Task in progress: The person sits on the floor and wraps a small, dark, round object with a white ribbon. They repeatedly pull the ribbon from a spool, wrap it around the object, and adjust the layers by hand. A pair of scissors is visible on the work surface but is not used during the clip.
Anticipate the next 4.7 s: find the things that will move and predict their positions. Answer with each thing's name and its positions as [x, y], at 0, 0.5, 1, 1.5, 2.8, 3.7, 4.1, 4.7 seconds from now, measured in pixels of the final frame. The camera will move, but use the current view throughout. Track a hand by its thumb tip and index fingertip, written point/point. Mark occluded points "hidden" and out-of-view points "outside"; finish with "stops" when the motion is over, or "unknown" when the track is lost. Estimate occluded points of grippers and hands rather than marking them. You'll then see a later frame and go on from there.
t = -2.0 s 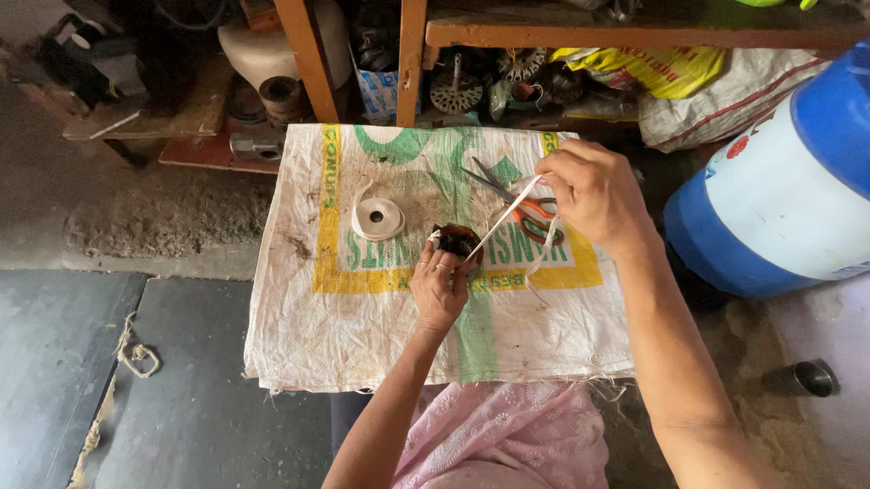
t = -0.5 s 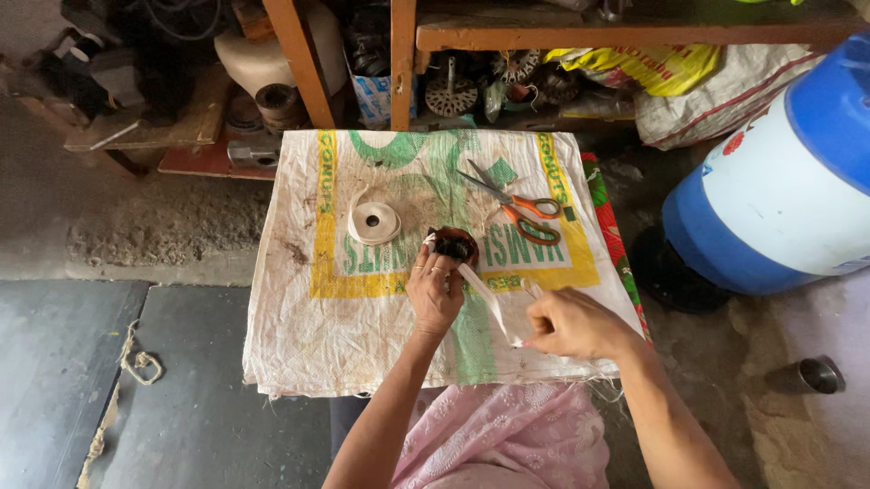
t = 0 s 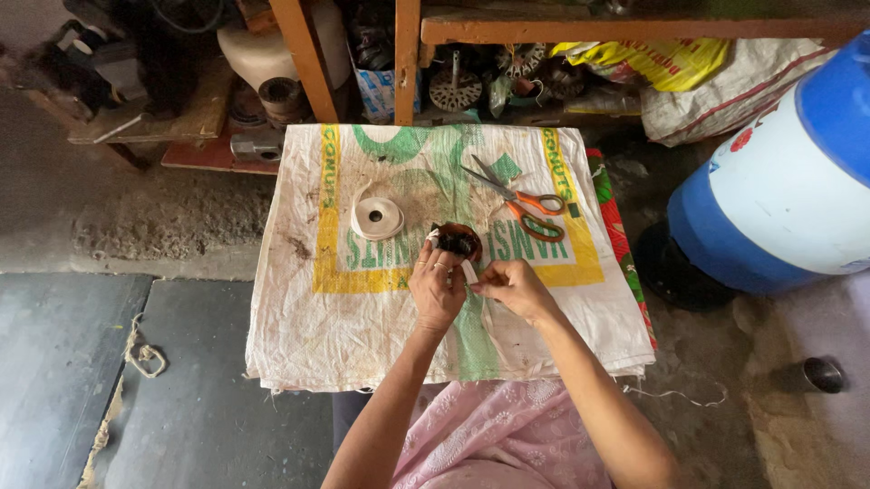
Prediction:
white ribbon strip: [472, 276] [482, 301] [490, 276] [488, 269] [499, 235] [557, 222] [565, 213] [486, 214]
right hand: [474, 290]/[479, 285] [482, 294]/[478, 297] [492, 284]/[495, 289] [487, 249]/[482, 249] [518, 206]/[530, 204] [583, 198]/[581, 184] [608, 180]/[609, 177] [502, 176]/[501, 170]

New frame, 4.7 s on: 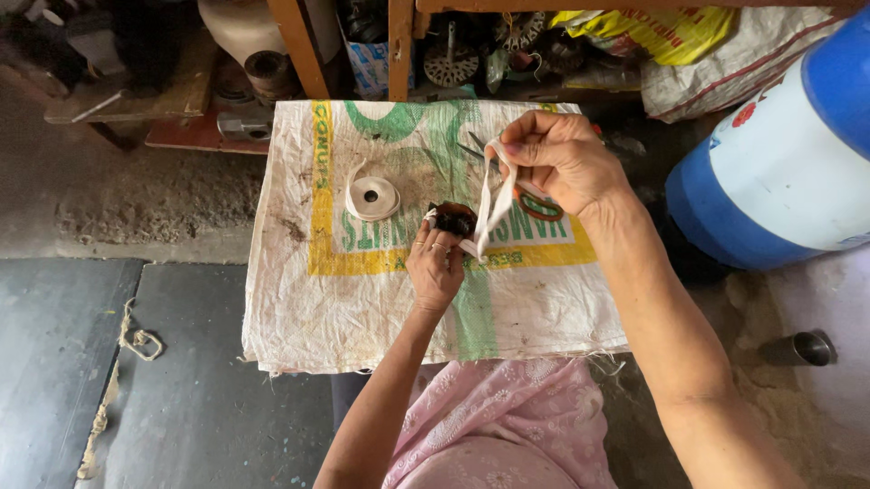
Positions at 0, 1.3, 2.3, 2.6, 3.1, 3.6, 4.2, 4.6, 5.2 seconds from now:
white ribbon strip: [495, 190] [524, 192] [536, 232] [544, 248] [505, 257] [499, 257] [474, 261] [482, 283] [475, 278]
right hand: [514, 149]/[512, 143] [527, 136]/[541, 138] [578, 189]/[590, 189] [579, 217]/[585, 212] [536, 281]/[535, 268] [503, 283]/[507, 280] [481, 268]/[482, 269] [454, 315]/[457, 309] [488, 273]/[492, 276]

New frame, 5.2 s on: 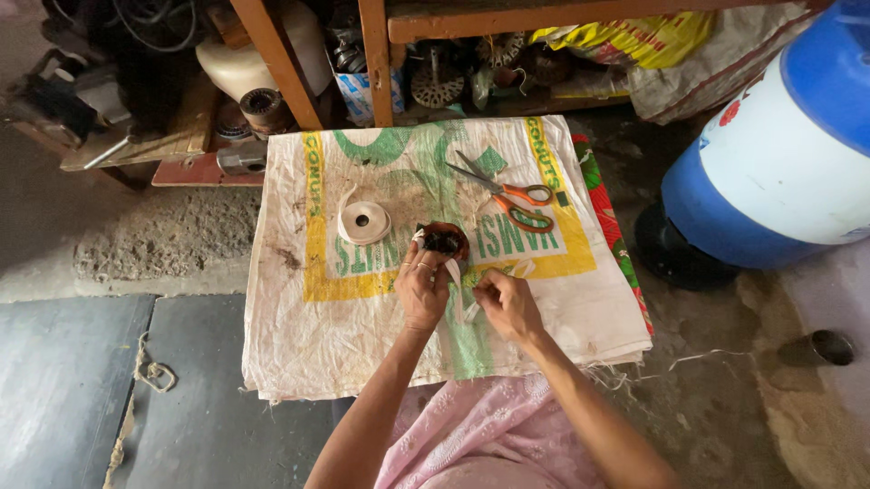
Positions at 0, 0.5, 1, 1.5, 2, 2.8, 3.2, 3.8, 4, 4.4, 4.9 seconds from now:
white ribbon strip: [465, 295] [462, 291] [463, 290] [462, 291] [460, 290] [458, 287] [466, 296] [460, 284] stops
right hand: [478, 289]/[482, 291] [468, 290]/[468, 292] [470, 293]/[471, 297] [466, 293]/[468, 298] [473, 305]/[475, 310] [464, 291]/[463, 290] [487, 273]/[484, 275] [483, 273]/[482, 273] [470, 294]/[472, 296] [463, 299]/[466, 301] [472, 290]/[475, 292]

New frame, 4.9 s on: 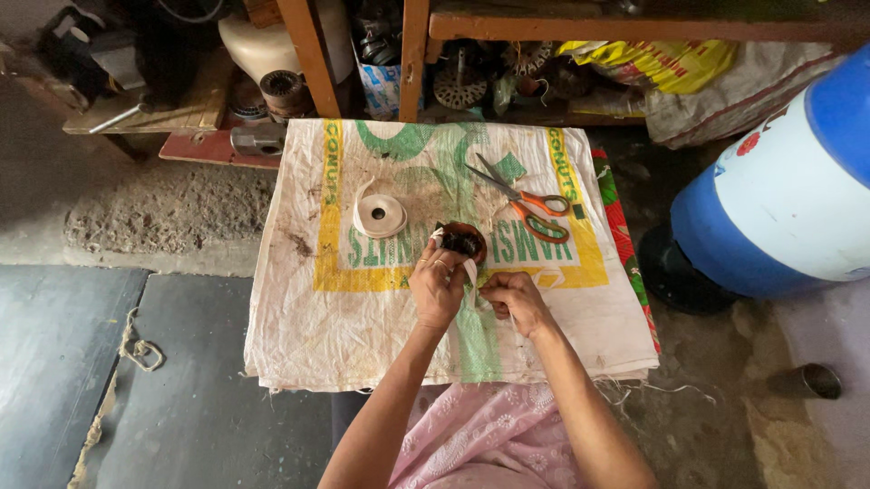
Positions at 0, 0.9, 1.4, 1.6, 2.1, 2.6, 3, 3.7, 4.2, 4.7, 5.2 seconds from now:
white ribbon strip: [474, 281] [474, 281] [466, 273] [469, 275] [472, 275] [472, 276] [470, 275] [469, 276] [469, 279] [487, 300] [482, 295]
right hand: [484, 292]/[487, 295] [488, 285]/[489, 289] [448, 341]/[447, 330] [456, 353]/[456, 343] [487, 292]/[496, 295] [488, 285]/[493, 288] [481, 280]/[486, 282] [479, 272]/[486, 254] [471, 273]/[454, 254] [476, 269]/[460, 258] [464, 248]/[462, 245]

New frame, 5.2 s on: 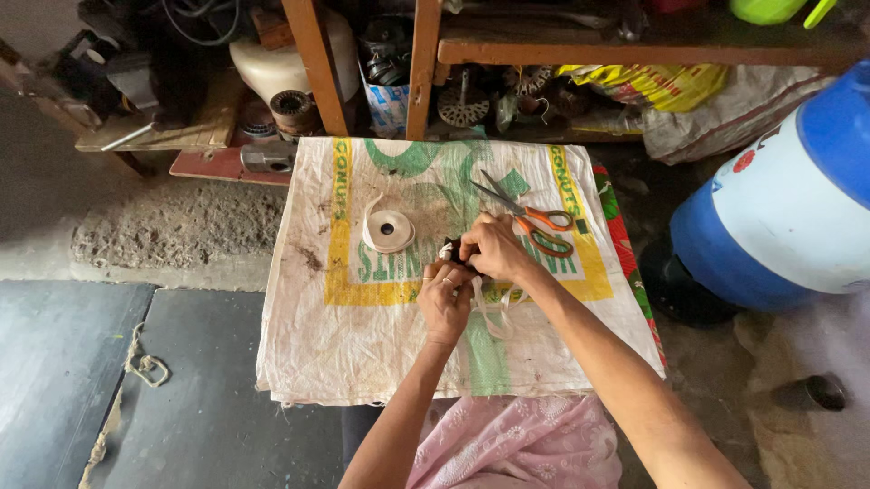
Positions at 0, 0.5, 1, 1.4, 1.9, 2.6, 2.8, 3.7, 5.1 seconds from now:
white ribbon strip: [488, 307] [489, 281] [491, 294] [488, 298] [488, 298] [483, 289] [474, 276] [474, 278] [479, 293]
right hand: [469, 261]/[468, 258] [553, 189]/[564, 185] [485, 261]/[468, 259] [468, 263]/[464, 262] [464, 260]/[461, 260] [478, 239]/[480, 237] [492, 289]/[495, 288] [480, 303]/[487, 298] [460, 252]/[457, 253]

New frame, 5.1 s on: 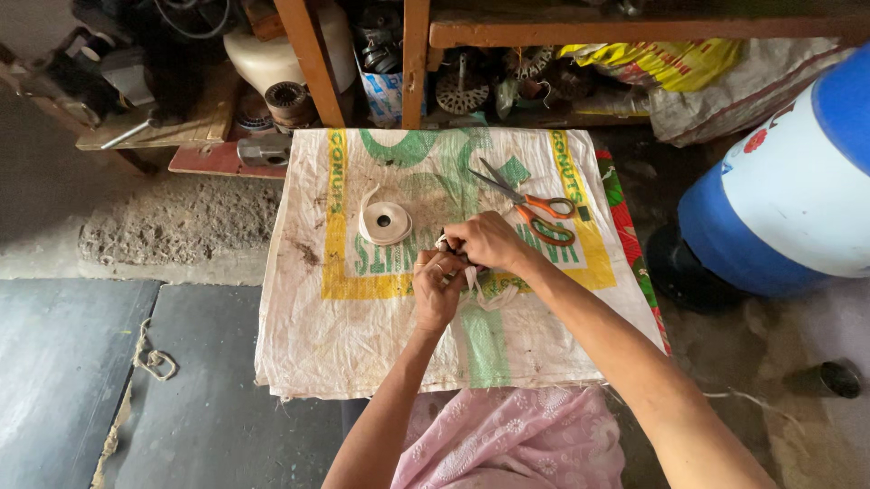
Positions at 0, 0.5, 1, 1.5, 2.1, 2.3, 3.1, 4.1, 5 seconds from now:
white ribbon strip: [478, 285] [481, 288] [484, 293] [483, 294] [484, 293] [483, 290] [481, 282] [459, 258] [459, 260]
left hand: [464, 274]/[463, 265] [469, 271]/[467, 267] [467, 274]/[466, 266] [467, 275]/[467, 268] [466, 274]/[466, 268] [466, 277]/[465, 267] [467, 271]/[465, 266] [459, 240]/[457, 240] [458, 242]/[457, 240]
right hand: [459, 245]/[456, 245] [461, 247]/[454, 245] [479, 259]/[467, 257] [477, 261]/[470, 262] [476, 260]/[462, 255] [473, 260]/[464, 253] [490, 218]/[488, 218] [472, 270]/[475, 273] [473, 260]/[473, 259]

